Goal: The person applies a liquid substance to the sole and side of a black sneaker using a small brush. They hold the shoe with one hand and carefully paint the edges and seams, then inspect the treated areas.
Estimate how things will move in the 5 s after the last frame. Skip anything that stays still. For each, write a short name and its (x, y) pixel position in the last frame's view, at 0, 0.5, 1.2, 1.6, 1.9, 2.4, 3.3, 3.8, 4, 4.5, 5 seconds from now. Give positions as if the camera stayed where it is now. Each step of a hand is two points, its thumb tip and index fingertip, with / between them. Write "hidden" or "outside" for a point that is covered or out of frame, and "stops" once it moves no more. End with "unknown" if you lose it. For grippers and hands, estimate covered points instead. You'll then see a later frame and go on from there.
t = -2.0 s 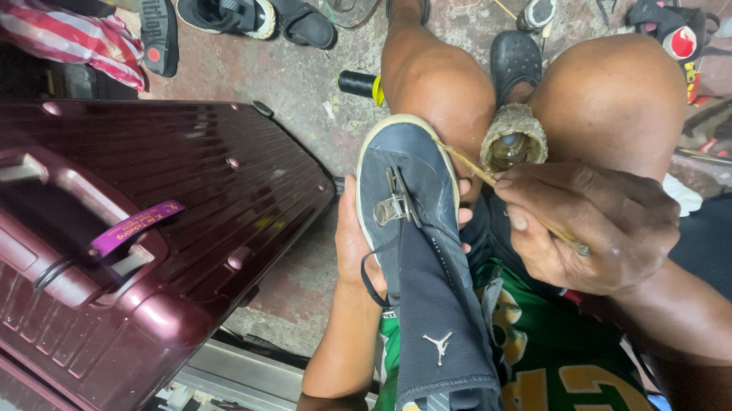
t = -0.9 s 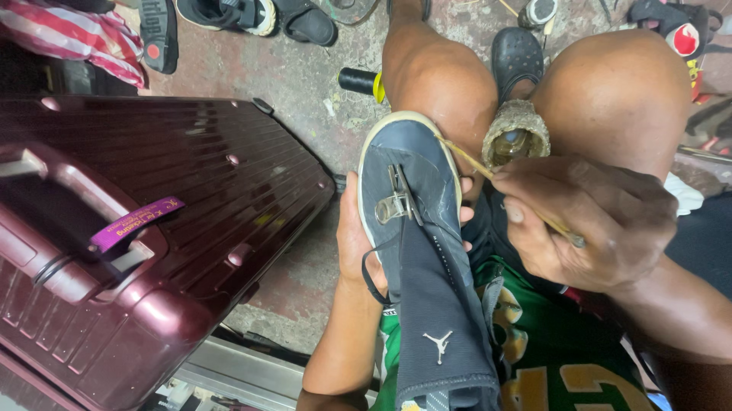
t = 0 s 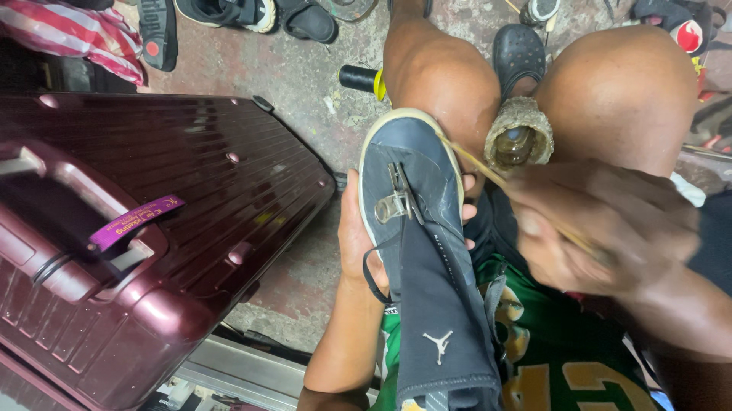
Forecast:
black sneaker with metal clip: (426, 249) (412, 252) (404, 254) (400, 256) (412, 254) (413, 254) (419, 254) stops
thin wooden applicator stick: (523, 199) (524, 202) (524, 212) (521, 218) (514, 212) (518, 208) (509, 197) (508, 188) (510, 187) (515, 192) (512, 195)
right hand: (523, 204)/(524, 178) (513, 199)/(517, 184) (515, 207)/(523, 194) (511, 215)/(519, 199) (505, 210)/(513, 196) (512, 206)/(520, 194) (502, 197)/(512, 186) (500, 192)/(508, 176) (504, 193)/(511, 178) (510, 188)/(515, 177) (502, 191)/(506, 183)

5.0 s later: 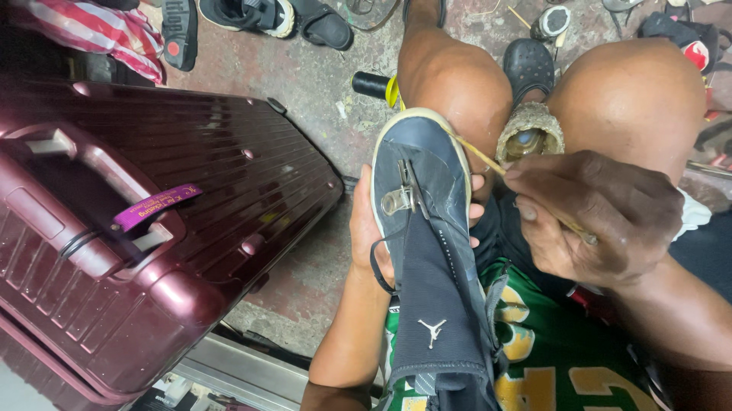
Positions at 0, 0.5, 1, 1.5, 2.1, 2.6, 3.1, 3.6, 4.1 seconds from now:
black sneaker with metal clip: (432, 249) (429, 245) (393, 263) (422, 258) (433, 255) stops
thin wooden applicator stick: (525, 188) (534, 198) (565, 164) (578, 175) (556, 192) (549, 204) stops
left hand: (361, 165)/(452, 152) (360, 165)/(451, 154) (360, 172)/(433, 171) (369, 159)/(462, 168) (368, 160)/(460, 160) (367, 161)/(461, 160) (371, 163)/(462, 161) (368, 162)/(456, 161) (369, 161)/(462, 162)
right hand: (515, 185)/(520, 177) (533, 197)/(544, 183) (557, 170)/(566, 159) (625, 192)/(606, 180) (553, 186)/(559, 178) (547, 202)/(555, 189) (544, 204)/(560, 193) (550, 194)/(564, 183) (547, 202)/(558, 190)

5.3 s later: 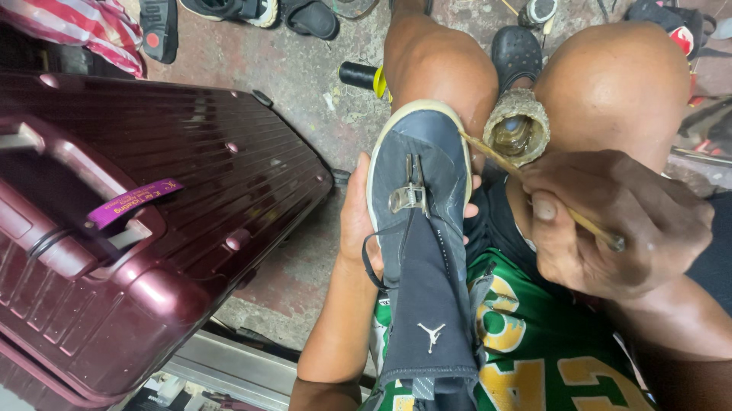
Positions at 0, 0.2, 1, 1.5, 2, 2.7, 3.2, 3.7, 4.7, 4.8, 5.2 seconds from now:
black sneaker with metal clip: (426, 245) (425, 245) (414, 243) (406, 263) (411, 259) (410, 254) stops
thin wooden applicator stick: (541, 188) (554, 194) (572, 146) (588, 177) (586, 167) (559, 143) (552, 146) (560, 157) (604, 162) (611, 155) (585, 145)
left hand: (354, 152)/(450, 147) (357, 150)/(450, 146) (350, 144)/(443, 145) (351, 152)/(432, 161) (366, 147)/(440, 159) (362, 145)/(442, 157) (362, 143)/(445, 157) (365, 138)/(450, 155) (364, 145)/(442, 155) stops
right hand: (538, 190)/(551, 175) (547, 194)/(558, 176) (631, 172)/(616, 159) (633, 177)/(606, 163) (617, 177)/(601, 158) (551, 163)/(559, 143) (555, 160)/(543, 137) (531, 154)/(535, 139) (644, 178)/(620, 165) (643, 174)/(615, 163) (605, 146)/(586, 137)

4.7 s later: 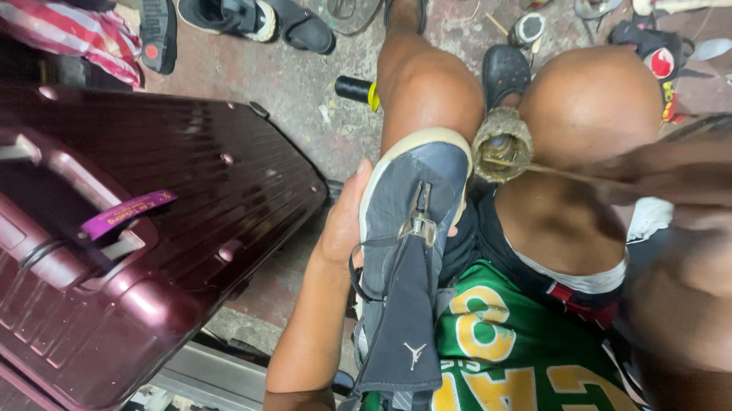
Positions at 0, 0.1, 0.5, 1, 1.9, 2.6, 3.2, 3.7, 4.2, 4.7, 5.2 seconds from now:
black sneaker with metal clip: (406, 263) (408, 259) (405, 262) (406, 263) (406, 260) (404, 260) (407, 263) (403, 261) (375, 277) (378, 281) (393, 274)
thin wooden applicator stick: (589, 179) (596, 173) (571, 163) (579, 166) (558, 167) (540, 156) (583, 184) (577, 172) (623, 126) (518, 169) (517, 140)
left hand: (359, 155)/(436, 166) (364, 156)/(436, 169) (362, 155)/(437, 167) (362, 157)/(436, 170) (364, 152)/(442, 167) (363, 155)/(442, 165) (365, 158)/(440, 171) (360, 156)/(436, 166) (351, 166)/(431, 186) (360, 168)/(446, 190) (362, 161)/(453, 186)
right hand: (626, 196)/(605, 182) (625, 193)/(600, 181) (589, 165)/(573, 155) (590, 169)/(572, 161) (581, 160)/(560, 146) (538, 173)/(535, 148) (607, 190)/(593, 179) (611, 174)/(594, 159) (626, 161)/(613, 140) (469, 187)/(478, 149) (491, 147)/(505, 111)

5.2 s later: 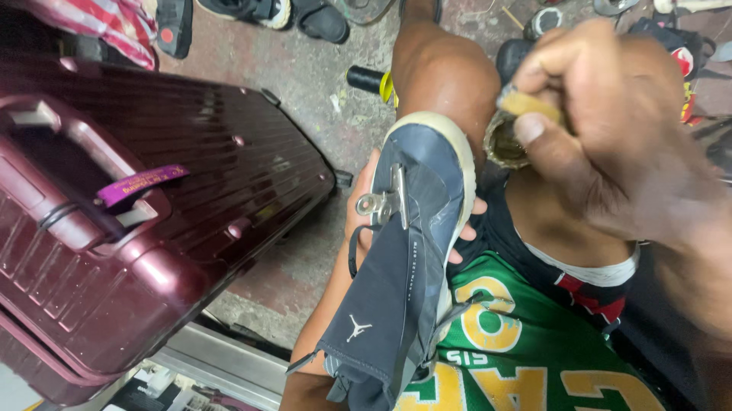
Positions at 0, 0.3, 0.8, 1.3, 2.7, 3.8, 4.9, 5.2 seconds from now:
thin wooden applicator stick: (531, 107) (507, 120) (484, 134) (478, 132) (523, 144) (449, 98) (705, 148) (628, 133)
left hand: (374, 145)/(464, 170) (368, 151)/(461, 162) (369, 151)/(455, 159) (368, 151)/(456, 158) (364, 151)/(443, 176) (370, 155)/(457, 182) (364, 152)/(424, 154) (378, 147)/(432, 160)
right hand: (505, 116)/(520, 79) (516, 141)/(504, 107) (508, 145)/(502, 124) (521, 143)/(509, 134) (486, 180)/(486, 129) (440, 120)/(445, 85) (678, 108)/(661, 106) (642, 138)/(632, 129)

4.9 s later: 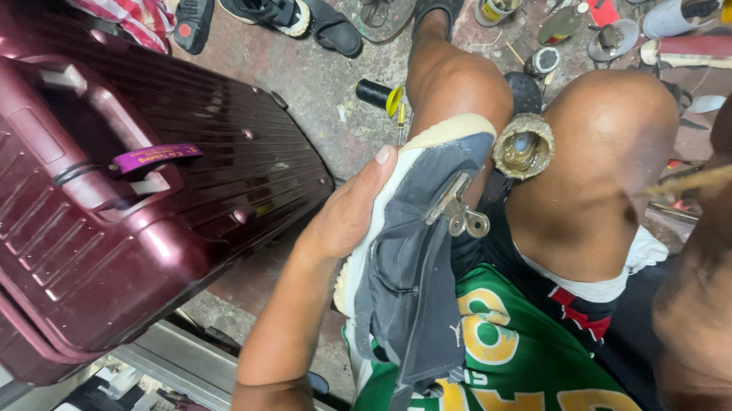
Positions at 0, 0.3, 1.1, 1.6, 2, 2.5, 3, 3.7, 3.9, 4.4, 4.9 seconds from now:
thin wooden applicator stick: (693, 180) (630, 158) (594, 164) (590, 165) (582, 173) (600, 145) (613, 144) (612, 159) (610, 161) (607, 163) (585, 152)
left hand: (383, 150)/(436, 160) (398, 146)/(443, 167) (412, 149)/(442, 167) (412, 152)/(441, 166) (409, 150)/(438, 164) (411, 159)/(445, 166) (393, 164)/(439, 167) (403, 202)/(411, 161) (398, 196)/(406, 160) (390, 217)/(401, 164) (358, 210)/(389, 163)
right hand: (672, 142)/(655, 140) (642, 163)/(633, 155) (562, 172)/(578, 152) (562, 176)/(571, 159) (560, 190)/(566, 172) (643, 126)/(610, 130) (647, 138)/(623, 141) (620, 136)/(605, 138) (619, 141)/(605, 144) (597, 148)/(587, 150) (583, 154)/(573, 156)

